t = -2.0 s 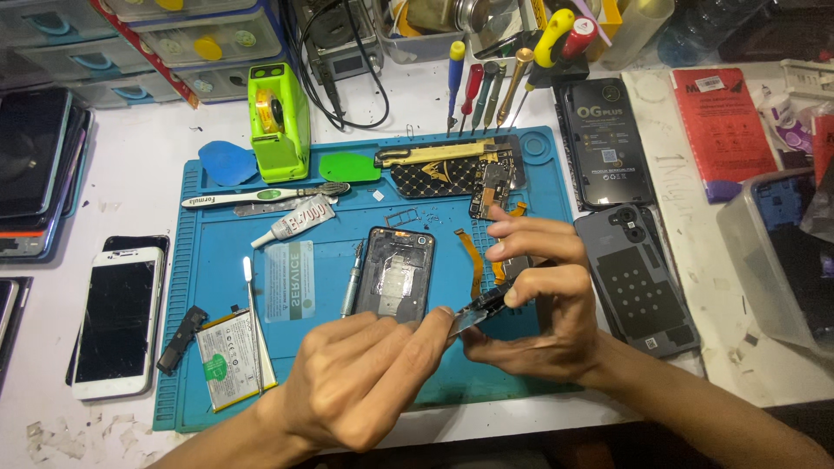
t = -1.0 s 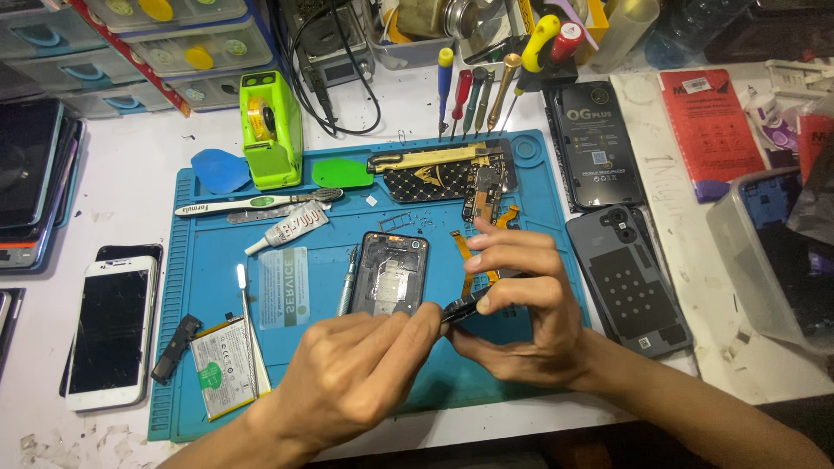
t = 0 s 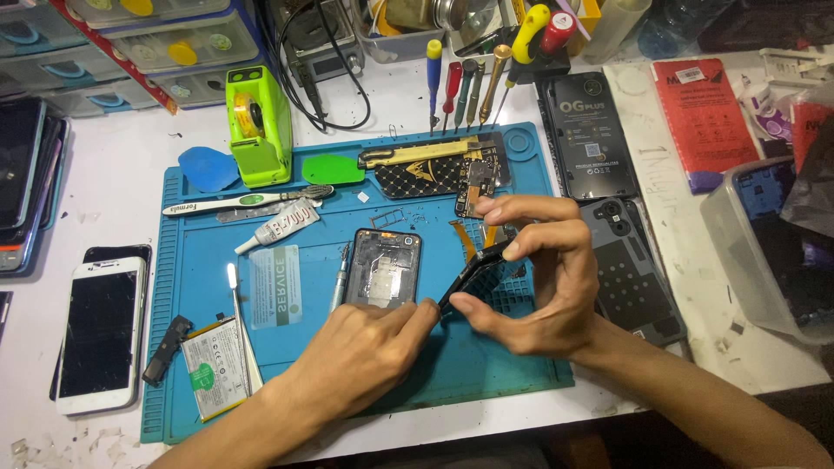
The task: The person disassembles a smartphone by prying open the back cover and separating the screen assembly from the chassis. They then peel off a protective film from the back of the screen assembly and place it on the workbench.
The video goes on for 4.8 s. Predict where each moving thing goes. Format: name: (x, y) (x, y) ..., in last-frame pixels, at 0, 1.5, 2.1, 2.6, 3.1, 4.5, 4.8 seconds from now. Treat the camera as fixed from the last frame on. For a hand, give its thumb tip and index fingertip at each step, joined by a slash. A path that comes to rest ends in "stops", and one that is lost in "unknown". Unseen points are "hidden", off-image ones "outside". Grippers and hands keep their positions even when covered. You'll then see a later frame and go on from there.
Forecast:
black phone chassis frame: (474, 271) (491, 253) (492, 256) (500, 257) (501, 256) (504, 251) (509, 251)
phone screen with silver backing: (480, 276) (499, 258) (499, 262) (506, 262) (509, 263) (528, 267) (528, 268)
left hand: (409, 327)/(416, 329) (420, 326)/(418, 332) (413, 330)/(436, 311) (418, 328)/(439, 312) (423, 327)/(440, 314) (436, 332)/(422, 329) (421, 333)/(400, 337)
right hand: (459, 301)/(518, 252) (487, 239)/(545, 194) (502, 240)/(555, 197) (514, 244)/(564, 195) (520, 246)/(565, 194) (524, 250)/(560, 179) (530, 250)/(559, 174)

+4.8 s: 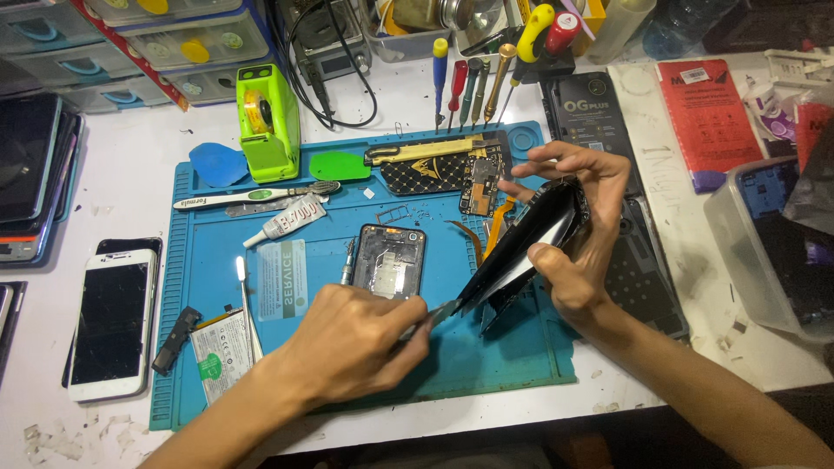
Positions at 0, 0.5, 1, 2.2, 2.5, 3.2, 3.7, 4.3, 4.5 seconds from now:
black phone chassis frame: (513, 245) (533, 258) (529, 256) (433, 257) (426, 260) (420, 267) (414, 265) (410, 261) (405, 259)
phone screen with silver backing: (532, 262) (547, 272) (548, 271) (448, 254) (443, 257) (447, 256) (449, 252) (455, 245) (455, 238)
thin metal pry tool with black grip: (430, 322) (281, 300) hidden (293, 294) stops
left hand: (426, 326)/(405, 329) (310, 246)/(279, 276) (354, 219)/(318, 237) (454, 301)/(417, 270) (437, 283)/(410, 260) (427, 281)/(410, 258) (418, 279)/(410, 256) (403, 265)/(402, 255) (394, 260)/(403, 248)
right hand: (534, 245)/(563, 171) (572, 246)/(558, 182) (553, 234)/(541, 183) (448, 289)/(434, 212) (452, 296)/(421, 216) (458, 288)/(419, 252) (473, 295)/(431, 267) (473, 286)/(441, 267) (486, 279)/(464, 265)

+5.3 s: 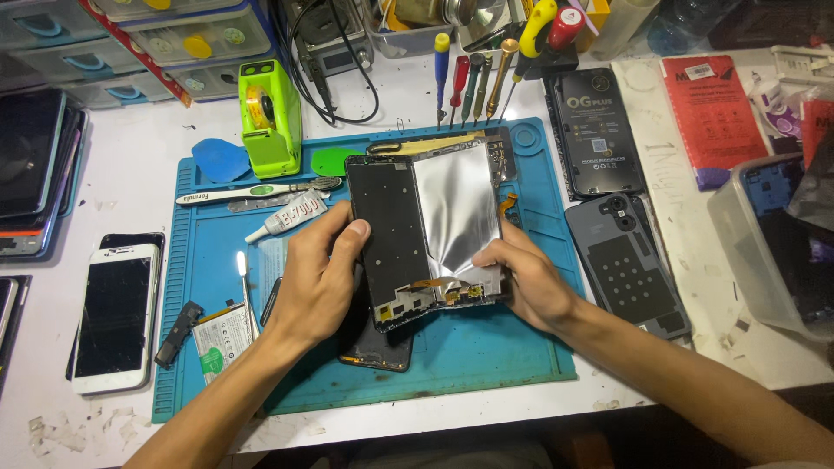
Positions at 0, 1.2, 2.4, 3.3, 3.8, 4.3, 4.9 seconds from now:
black phone chassis frame: (390, 238) (393, 237) (403, 253) (395, 243) (389, 233) (384, 235) (371, 244)
left hand: (355, 220)/(367, 251) (363, 219)/(370, 246) (398, 246)/(386, 264) (374, 225)/(376, 246) (356, 217)/(364, 241) (360, 212)/(376, 203) (360, 202)/(372, 207)
right hand: (479, 262)/(460, 236) (450, 293)/(451, 221) (438, 274)/(457, 198) (447, 262)/(450, 206) (441, 281)/(452, 207) (441, 269)/(447, 210) (438, 274)/(440, 219)

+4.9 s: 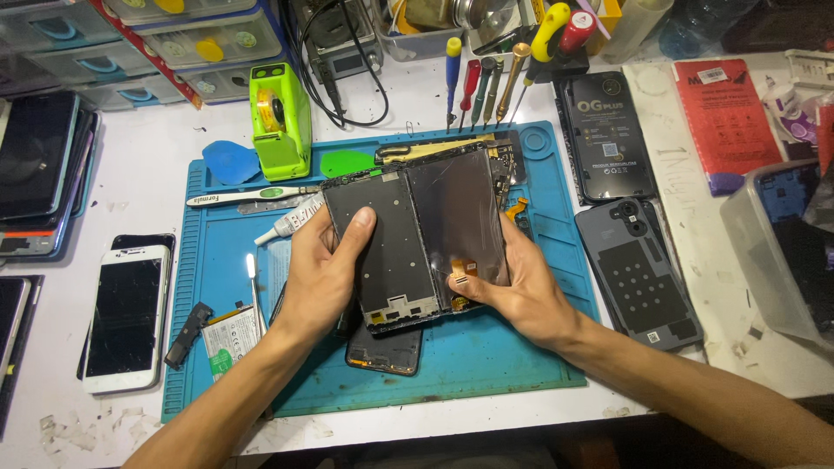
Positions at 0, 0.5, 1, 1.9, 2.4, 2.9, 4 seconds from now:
black phone chassis frame: (382, 248) (379, 249) (378, 249) (305, 210) (317, 219) (345, 239) (373, 262)
phone screen with silver backing: (459, 227) (456, 227) (459, 229) (470, 223) (446, 313) (448, 314) (461, 289)
left hand: (372, 207)/(383, 211) (369, 206)/(377, 212) (365, 215)/(377, 198) (271, 164)/(290, 179) (293, 174)/(310, 191) (330, 188)/(343, 207) (350, 223)/(372, 205)
right hand: (449, 279)/(451, 223) (457, 275)/(460, 220) (459, 280)/(504, 215) (465, 263)/(470, 195) (438, 323)/(440, 319) (442, 308)/(494, 311) (440, 365)/(482, 372)

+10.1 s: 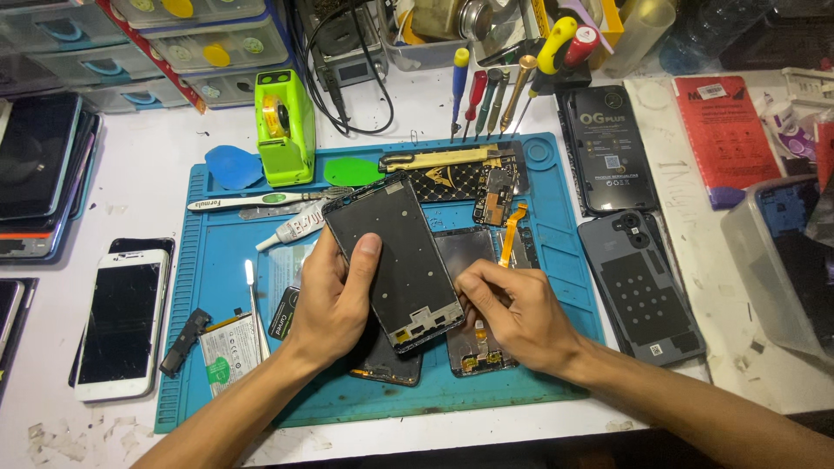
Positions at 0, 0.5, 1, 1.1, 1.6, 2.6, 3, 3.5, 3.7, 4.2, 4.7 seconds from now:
left hand: (370, 235)/(382, 234) (369, 231)/(381, 228) (372, 233)/(384, 234) (370, 233)/(382, 234) (371, 232)/(381, 238) (379, 244)/(392, 248) (374, 240)/(387, 241) (378, 238)/(391, 240) (382, 238)/(395, 241) (383, 237)/(393, 240) (378, 236)/(388, 239)
right hand: (461, 276)/(452, 308) (455, 295)/(445, 293) (456, 287)/(446, 300) (456, 285)/(447, 301) (454, 296)/(444, 302) (457, 294)/(466, 319) (472, 285)/(476, 317) (492, 252)/(503, 223) (486, 259)/(502, 194) (454, 306)/(439, 277) (455, 292)/(443, 287)

